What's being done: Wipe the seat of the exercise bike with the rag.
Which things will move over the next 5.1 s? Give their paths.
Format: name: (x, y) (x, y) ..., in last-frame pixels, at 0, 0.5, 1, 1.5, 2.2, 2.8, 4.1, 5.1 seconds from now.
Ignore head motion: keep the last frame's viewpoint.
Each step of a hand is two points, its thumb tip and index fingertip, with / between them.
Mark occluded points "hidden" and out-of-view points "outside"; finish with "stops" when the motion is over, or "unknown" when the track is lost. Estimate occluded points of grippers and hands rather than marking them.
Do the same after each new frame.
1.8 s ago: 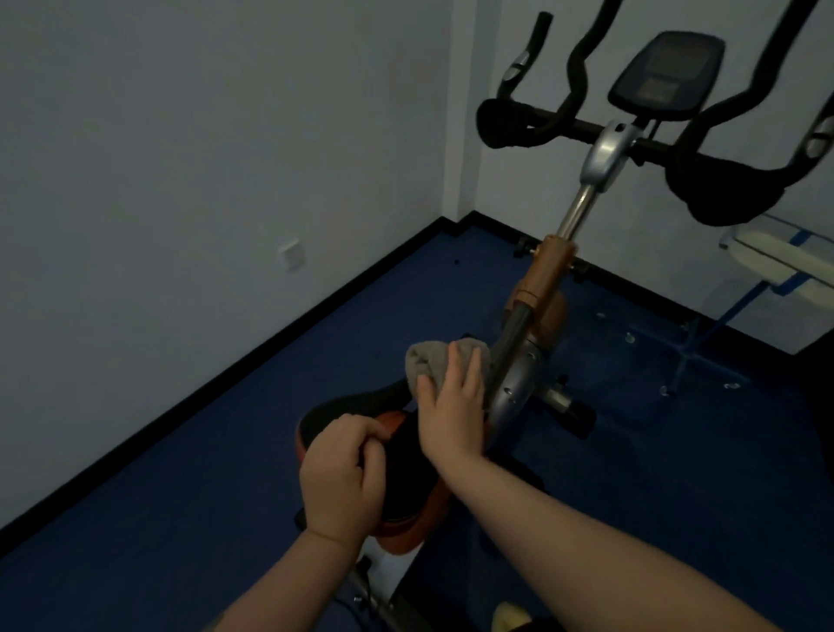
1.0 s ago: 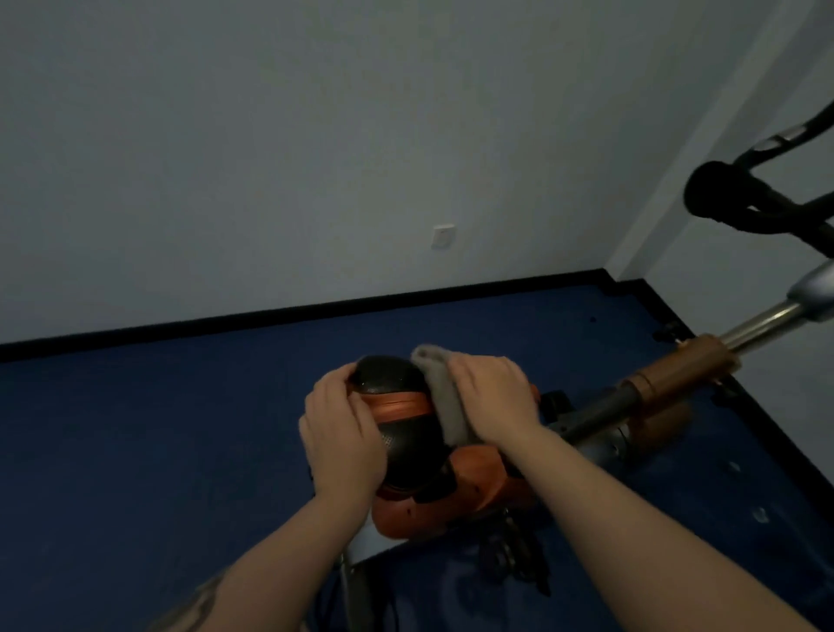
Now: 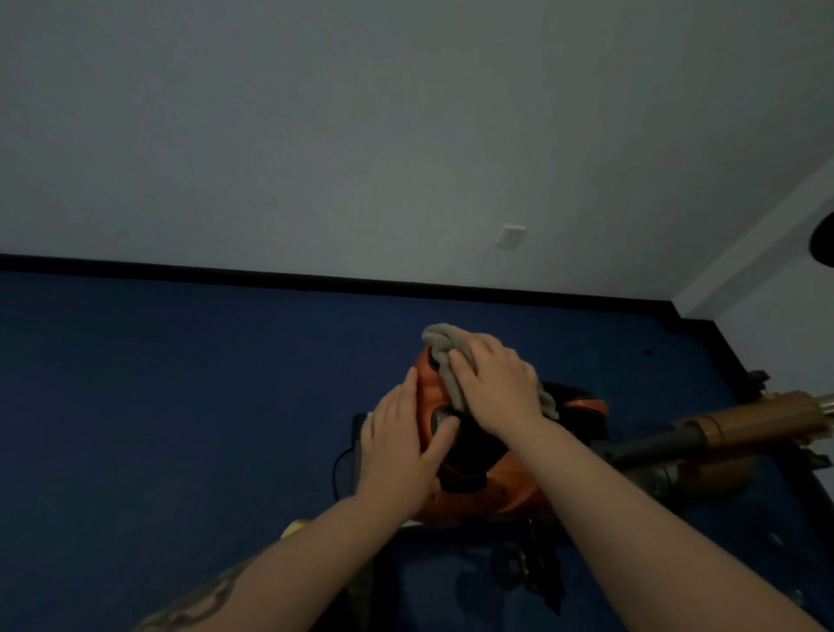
gray rag: (467, 366) (441, 358) (427, 361) (448, 355) (496, 366) (516, 386) (494, 409) (506, 407)
left hand: (451, 416)/(415, 365) (439, 435)/(429, 398) (437, 449)/(457, 442) (445, 441)/(463, 445) (453, 433)/(477, 437) (490, 353)/(485, 364) (512, 359)/(494, 373) (520, 360)/(496, 376)
right hand: (454, 354)/(458, 331) (421, 353)/(427, 340) (398, 360)/(408, 360) (423, 332)/(430, 334) (482, 329)/(494, 355) (461, 388)/(497, 360) (477, 393)/(537, 418) (510, 375)/(563, 420)

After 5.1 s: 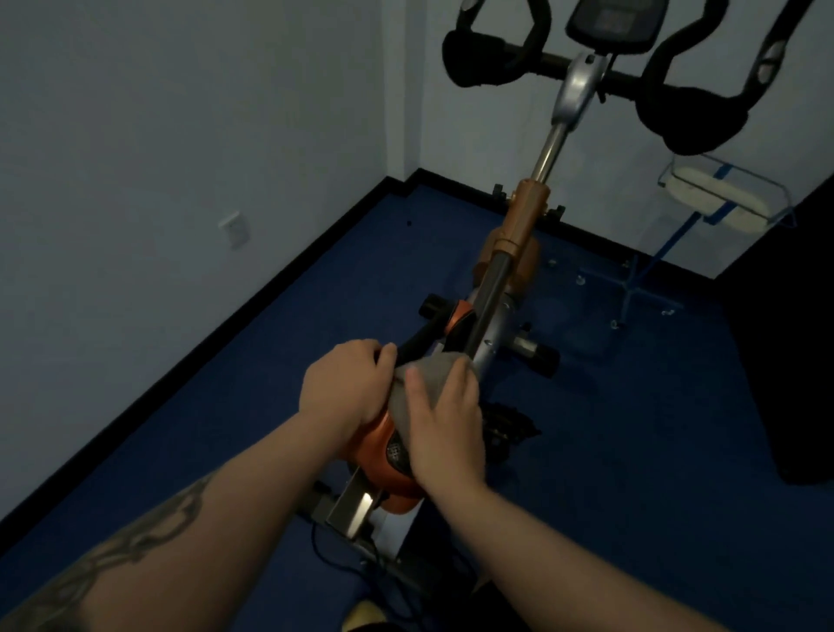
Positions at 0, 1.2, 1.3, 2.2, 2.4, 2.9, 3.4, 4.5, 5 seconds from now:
gray rag: (427, 387) (414, 364) (420, 365) (425, 309) (413, 337) (430, 340) (407, 372) (408, 414) (455, 421)
left hand: (392, 339)/(385, 368) (371, 365)/(363, 355) (370, 364)/(362, 353) (366, 364)/(359, 354) (363, 364)/(360, 355) (332, 379)/(327, 367) (348, 374)/(352, 366) (380, 357)/(395, 346) (375, 357)/(391, 342)
right hand: (411, 366)/(463, 346) (400, 348)/(383, 348) (397, 353)/(385, 352) (423, 286)/(427, 297) (405, 316)/(403, 329) (423, 367)/(410, 331) (397, 414)/(412, 356) (403, 412)/(432, 371) (472, 400)/(464, 392)

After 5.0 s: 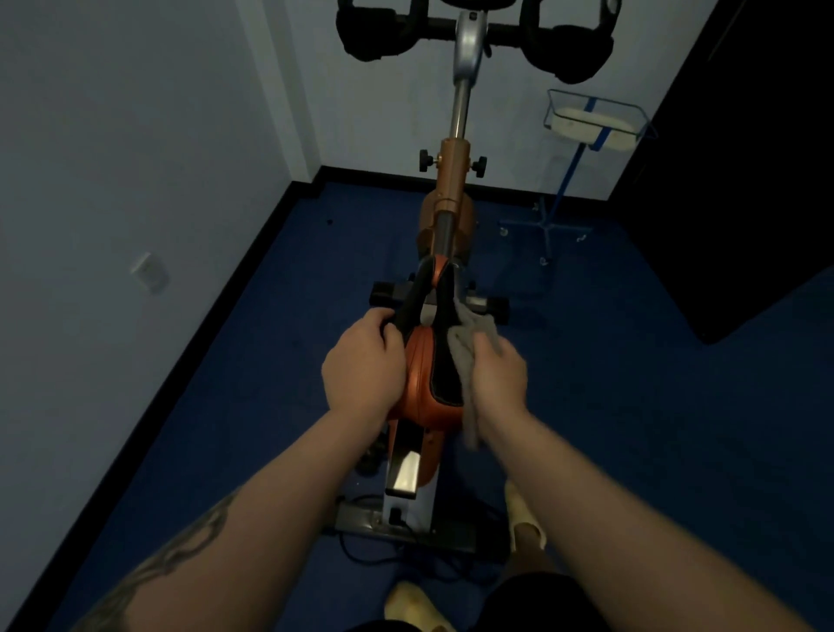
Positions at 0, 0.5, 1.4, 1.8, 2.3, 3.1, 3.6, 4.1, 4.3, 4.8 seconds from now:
gray rag: (470, 356) (444, 325) (441, 310) (444, 331) (434, 314) (440, 300) (435, 307) (435, 314) (430, 322) (432, 291)
right hand: (479, 332)/(469, 329) (439, 301)/(457, 312) (438, 298)/(459, 310) (447, 317)/(457, 306) (427, 314)/(461, 297) (434, 293)/(460, 300) (432, 312)/(461, 289) (430, 317)/(462, 297) (422, 323)/(458, 290) (422, 288)/(455, 264)

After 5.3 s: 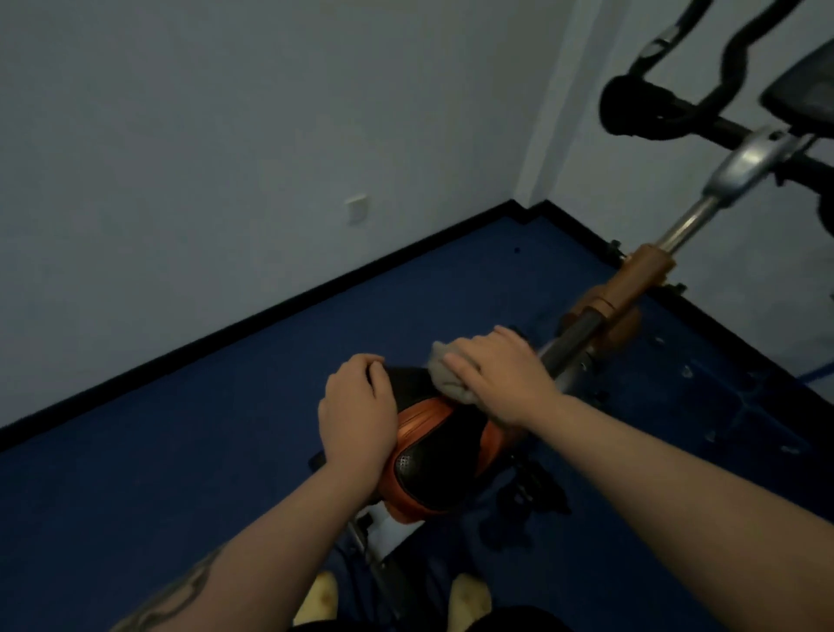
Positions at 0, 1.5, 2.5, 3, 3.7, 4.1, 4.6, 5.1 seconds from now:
gray rag: (459, 371) (355, 455) (353, 439) (396, 400) (475, 366) (441, 374) (319, 512) (363, 476)
left hand: (373, 360)/(384, 358) (440, 467)/(419, 492) (480, 463)/(395, 450) (484, 457)/(357, 406) (466, 459)/(357, 409) (387, 456)/(362, 387) (302, 527)/(317, 472) (313, 535)/(331, 474)
right hand: (449, 355)/(452, 363) (333, 483)/(351, 457) (354, 471)/(344, 456) (415, 435)/(376, 406) (472, 353)/(467, 353) (439, 377)/(440, 352) (320, 551)/(326, 503) (362, 503)/(376, 463)

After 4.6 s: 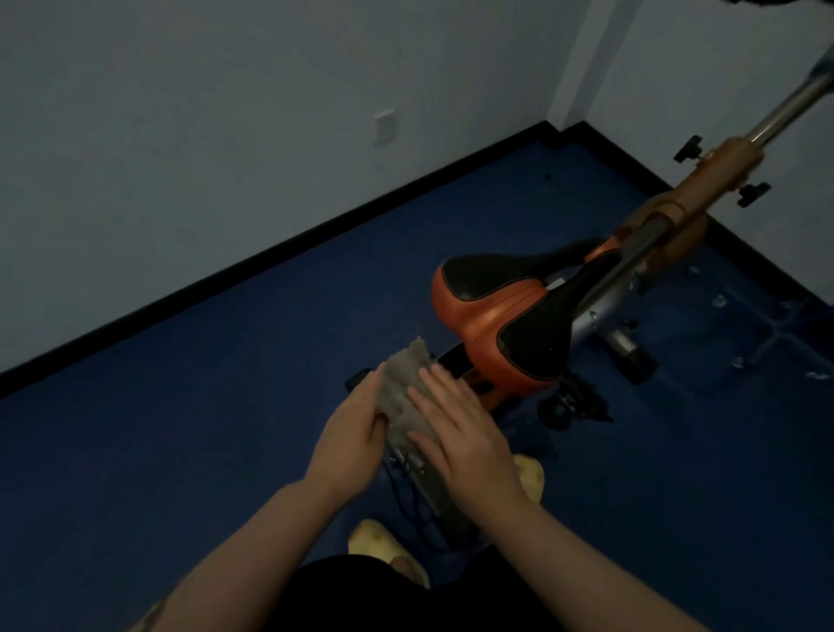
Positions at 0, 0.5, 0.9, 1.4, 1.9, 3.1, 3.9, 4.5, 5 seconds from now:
gray rag: (409, 392) (439, 368) (437, 361) (459, 370) (449, 362) (556, 391) (550, 349) (530, 272) (544, 247)
left hand: (388, 409)/(400, 360) (399, 416)/(412, 362) (407, 413)/(417, 361) (395, 414)/(414, 366) (391, 406)/(411, 367) (503, 287)/(518, 254) (510, 302)/(518, 273) (477, 240)/(494, 236) (474, 244)/(479, 247)
right hand: (414, 425)/(414, 384) (442, 390)/(450, 357) (436, 372)/(445, 343) (460, 362)/(459, 352) (442, 381)/(444, 357) (579, 378)/(582, 347) (560, 312)/(587, 303) (514, 296)/(512, 257) (543, 244)/(525, 232)

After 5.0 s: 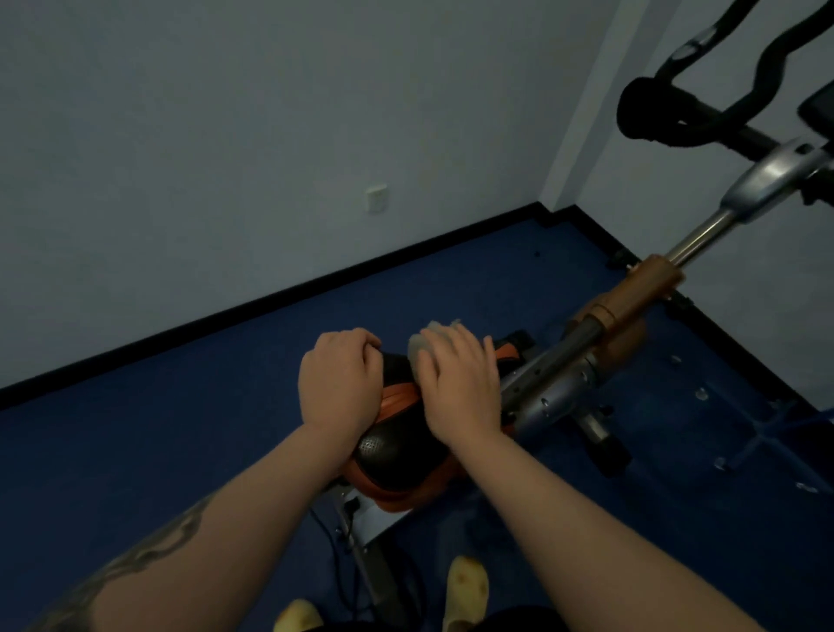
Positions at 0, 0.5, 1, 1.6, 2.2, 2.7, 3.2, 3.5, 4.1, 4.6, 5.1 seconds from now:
gray rag: (437, 351) (474, 358) (455, 358) (437, 372) (446, 365) (466, 375) (432, 412) (415, 392) (455, 387) (472, 346) (448, 356)
left hand: (365, 344)/(377, 344) (392, 348)/(390, 356) (390, 348)/(395, 366) (391, 346)/(390, 366) (393, 349)/(388, 362) (395, 338)/(389, 358) (395, 340)/(389, 361) (396, 341)/(387, 364) (395, 340)/(386, 363) (390, 339)/(382, 365) (362, 369)/(353, 346)
right hand: (430, 349)/(425, 333) (461, 322)/(471, 351) (447, 325)/(441, 344) (417, 416)/(436, 360) (427, 385)/(473, 352) (448, 375)/(497, 375) (440, 402)/(487, 411) (380, 395)/(435, 372) (455, 354)/(495, 378) (470, 311)/(486, 330) (434, 328)/(444, 347)

